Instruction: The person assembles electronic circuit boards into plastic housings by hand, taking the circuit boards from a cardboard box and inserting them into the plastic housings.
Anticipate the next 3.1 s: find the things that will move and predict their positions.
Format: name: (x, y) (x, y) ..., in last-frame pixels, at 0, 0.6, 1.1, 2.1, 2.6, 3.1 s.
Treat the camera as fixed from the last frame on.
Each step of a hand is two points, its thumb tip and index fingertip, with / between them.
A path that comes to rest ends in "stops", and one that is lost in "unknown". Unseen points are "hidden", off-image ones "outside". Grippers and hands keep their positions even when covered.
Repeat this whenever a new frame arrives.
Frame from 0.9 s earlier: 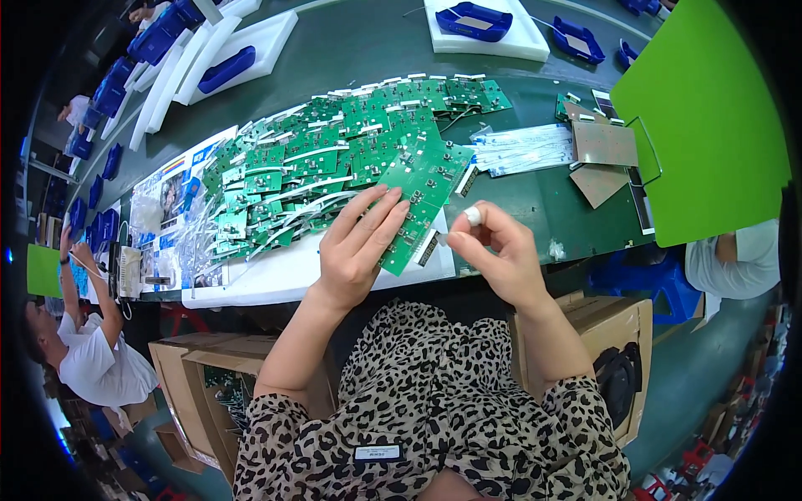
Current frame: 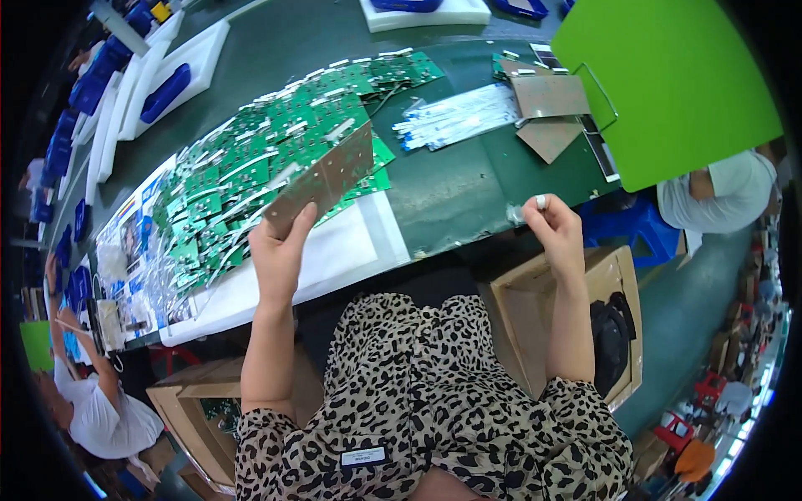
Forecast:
green circuit board with brown back: (297, 203) (337, 229) (332, 257) (300, 241) (314, 267) (298, 243)
green circuit board with brown back: (347, 164) (408, 209) (402, 237) (439, 207) (435, 214) (435, 214)
left hand: (310, 210)/(308, 198) (340, 231)/(344, 215) (335, 264)/(344, 240) (304, 253)/(301, 232) (304, 295)/(311, 246) (306, 242)/(271, 207)
right hand: (526, 209)/(527, 213) (551, 191)/(549, 185) (405, 240)/(389, 223) (443, 183)/(447, 158) (414, 129)/(410, 123) (367, 162)/(356, 153)

